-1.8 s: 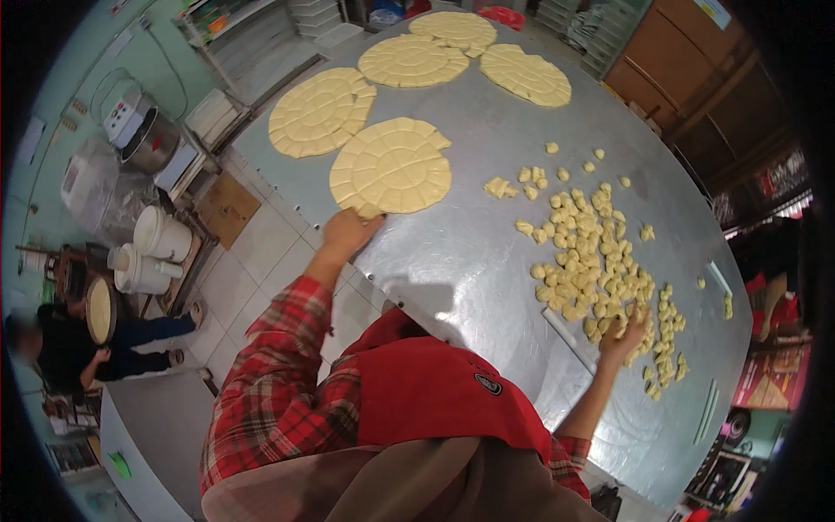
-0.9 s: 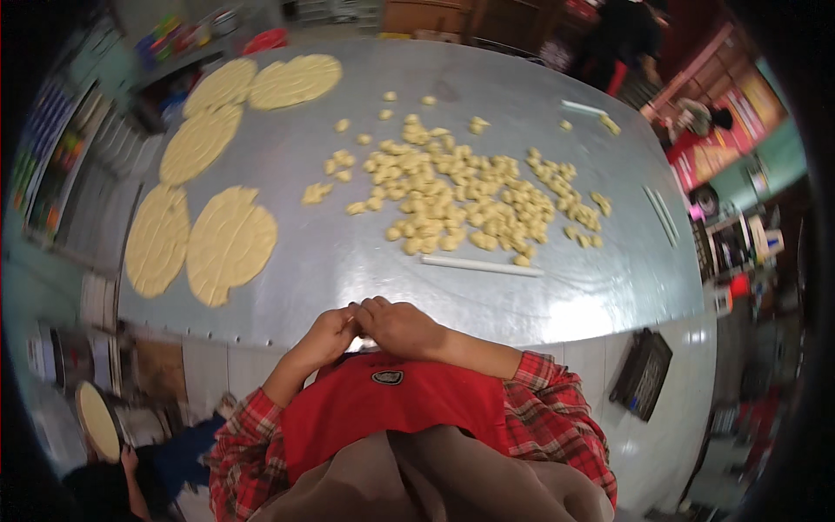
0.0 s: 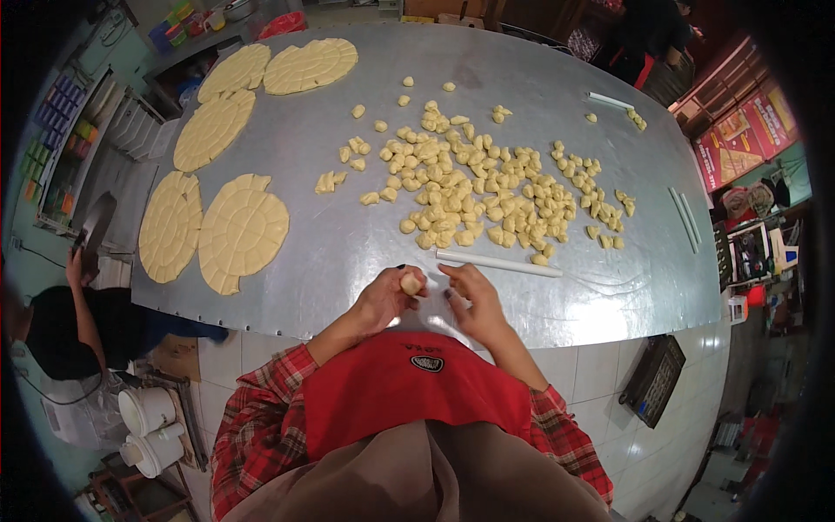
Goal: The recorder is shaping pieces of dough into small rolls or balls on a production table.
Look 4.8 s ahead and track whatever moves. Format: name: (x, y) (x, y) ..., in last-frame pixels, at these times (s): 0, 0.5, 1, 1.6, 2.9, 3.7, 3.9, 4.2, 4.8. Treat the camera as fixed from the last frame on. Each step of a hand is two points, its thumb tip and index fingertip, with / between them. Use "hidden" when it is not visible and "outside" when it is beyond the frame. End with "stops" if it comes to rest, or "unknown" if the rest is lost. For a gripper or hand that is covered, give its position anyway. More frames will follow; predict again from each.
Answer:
small dough piece: hidden (245, 283) (274, 315) hidden hidden hidden hidden hidden hidden
small dough piece: hidden hidden hidden hidden (216, 274) (328, 291) (380, 298) (350, 258) hidden
left hand: (400, 273)/(420, 273) (253, 284)/(250, 296) (267, 312)/(270, 311) (368, 310)/(370, 321) (225, 275)/(219, 285) (367, 290)/(372, 291) (376, 297)/(381, 302) (349, 265)/(355, 256) (204, 268)/(188, 266)
right hand: (450, 295)/(442, 267) (582, 198)/(597, 173) (418, 262)/(397, 244) (376, 322)/(365, 299) (625, 173)/(637, 159) (374, 302)/(357, 277) (401, 308)/(396, 295) (434, 295)/(418, 282) (585, 188)/(592, 173)

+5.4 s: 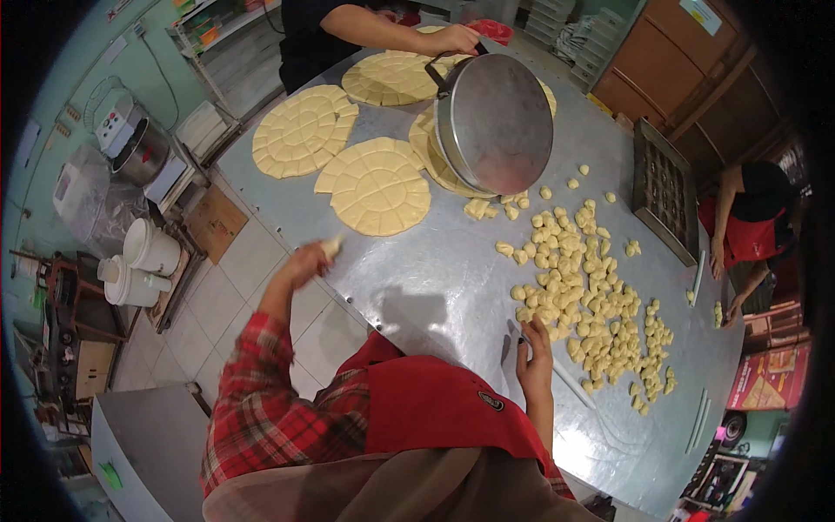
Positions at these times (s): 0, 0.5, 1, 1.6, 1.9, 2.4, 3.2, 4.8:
small dough piece: (331, 247) hidden hidden (424, 413) (461, 333) (595, 391) hidden hidden
left hand: (329, 258)/(336, 252) (461, 366)/(458, 370) (440, 419)/(427, 410) (438, 410)/(428, 405) (477, 330)/(484, 336) (470, 316)/(483, 301) (332, 188)/(321, 184) (435, 233)/(443, 206)
right hand: (524, 344)/(524, 324) (465, 377)/(478, 353) (435, 432)/(462, 428) (410, 431)/(415, 430) (437, 423)/(452, 413) (598, 386)/(597, 383) (474, 321)/(469, 301) (628, 360)/(645, 344)

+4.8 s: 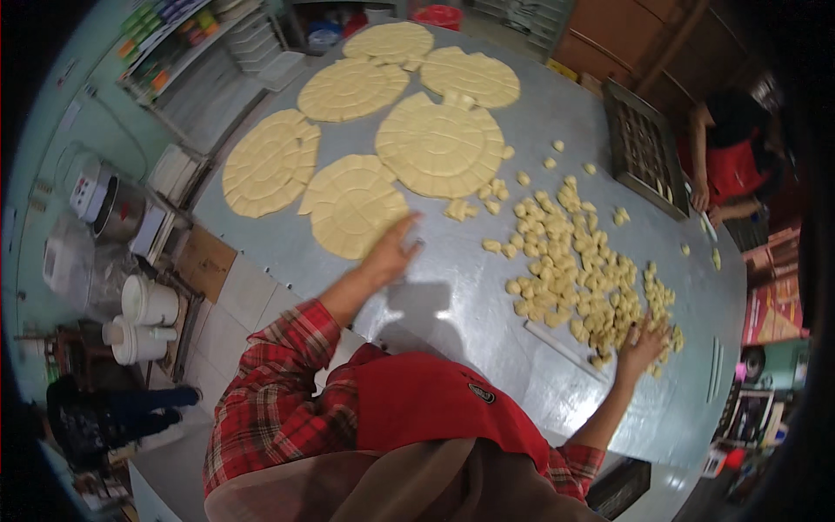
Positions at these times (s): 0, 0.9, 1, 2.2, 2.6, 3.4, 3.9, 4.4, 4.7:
small dough piece: hidden (241, 225) (272, 216) hidden hidden hidden hidden hidden hidden
small dough piece: hidden hidden hidden hidden (297, 185) (362, 202) (446, 324) (591, 282) hidden
left hand: (416, 246)/(419, 217) (250, 220)/(250, 215) (280, 224)/(282, 221) (414, 245)/(410, 213) (321, 197)/(313, 184) (370, 213)/(375, 206) (442, 292)/(442, 302) (456, 279)/(450, 236) (332, 166)/(326, 148)
right hand: (631, 329)/(645, 311) (459, 309)/(453, 287) (452, 307)/(446, 284) (620, 305)/(645, 295) (559, 300)/(573, 275) (438, 296)/(436, 259) (461, 346)/(461, 332) (582, 300)/(594, 278) (595, 275)/(613, 244)

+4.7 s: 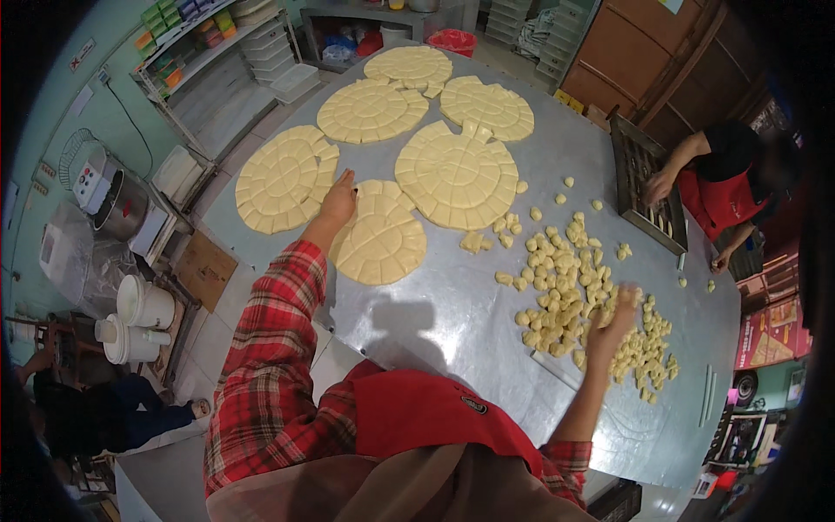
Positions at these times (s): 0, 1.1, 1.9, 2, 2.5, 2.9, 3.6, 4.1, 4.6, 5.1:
small dough piece: hidden hidden hidden hidden (385, 179) (390, 130) (480, 286) hidden hidden hidden
small dough piece: hidden hidden hidden hidden hidden hidden hidden (343, 151) (335, 152) (434, 221)
left hand: (358, 189)/(353, 170) (445, 296)/(442, 304) (522, 335)/(533, 297) (470, 255)/(474, 234) (373, 187)/(376, 177) (397, 141)/(394, 129) (481, 283)/(490, 278) (415, 204)/(420, 186) (342, 159)/(336, 154) (487, 335)/(487, 341)
right hand: (603, 313)/(622, 285) (444, 306)/(446, 272) (585, 331)/(589, 321) (627, 318)/(645, 299) (541, 332)/(547, 308) (524, 337)/(528, 315) (517, 360)/(519, 344) (670, 309)/(679, 297) (561, 320)/(568, 295) (492, 348)/(498, 328)

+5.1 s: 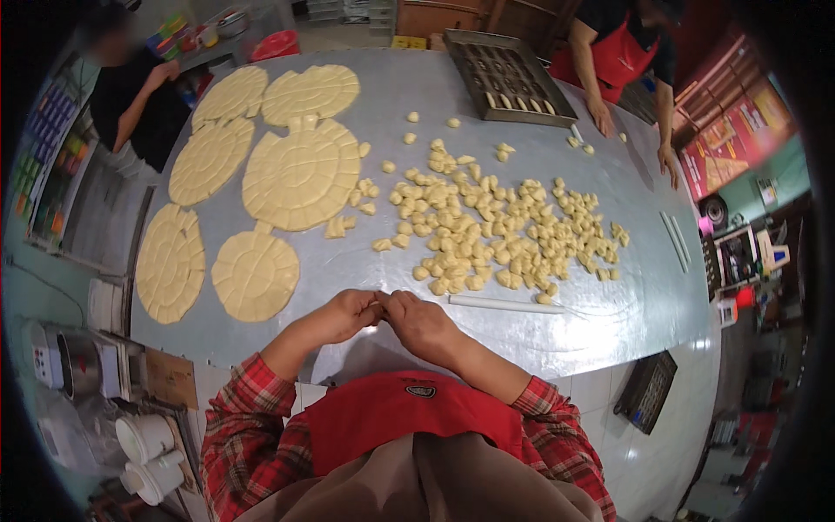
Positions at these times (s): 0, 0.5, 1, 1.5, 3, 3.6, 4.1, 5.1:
small dough piece: (284, 233) (478, 268) hidden hidden hidden hidden hidden hidden
small dough piece: (264, 227) (264, 227) (269, 225) (283, 220) hidden hidden hidden hidden
small dough piece: hidden hidden hidden hidden hidden (206, 252) (200, 245) (326, 304)
left hand: (381, 312)/(386, 316) (452, 309)/(455, 265) (275, 232)/(258, 220) (274, 232)/(273, 216) (225, 274)/(212, 269) (211, 253)/(206, 250) (203, 250)/(199, 242) (329, 314)/(337, 315)
right hand: (391, 321)/(386, 300) (468, 274)/(467, 266) (509, 207)/(510, 180) (428, 281)/(415, 256) (486, 228)/(484, 202) (346, 303)/(339, 296) (248, 302)/(237, 278) (330, 305)/(311, 280)

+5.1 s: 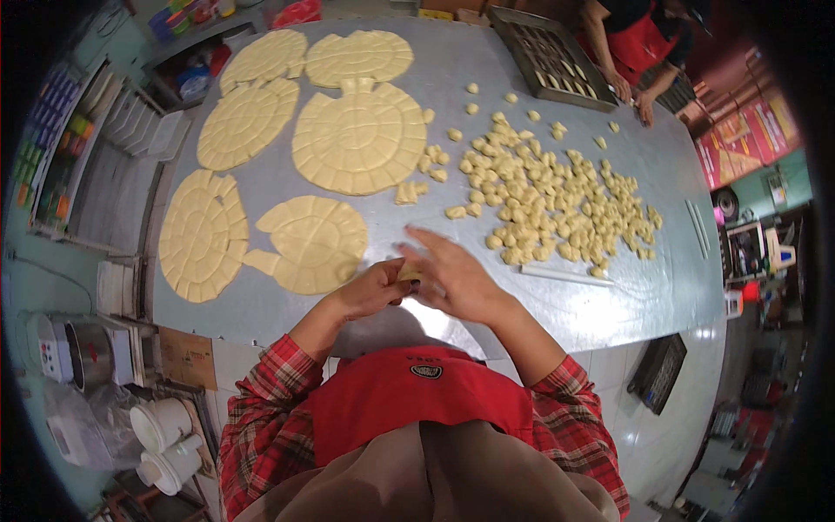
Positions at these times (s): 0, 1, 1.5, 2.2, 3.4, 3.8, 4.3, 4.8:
small dough piece: (410, 273) (552, 282) hidden hidden hidden hidden hidden hidden
small dough piece: (261, 261) (261, 261) (265, 260) (163, 322) (567, 335) (598, 282) hidden hidden
small dough piece: hidden hidden hidden hidden hidden hidden (277, 270) (198, 314)
left hand: (413, 284)/(420, 285) (537, 318)/(537, 281) (272, 256)/(253, 250) (168, 298)/(167, 296) (520, 290)/(522, 288) (577, 313)/(589, 288) (282, 279)/(262, 266) (218, 290)/(216, 284)
right hand: (423, 274)/(406, 247) (561, 286)/(550, 280) (627, 247)/(635, 228) (496, 280)/(484, 270) (564, 332)/(557, 333) (611, 272)/(600, 267) (590, 242)/(594, 223) (475, 294)/(458, 286)

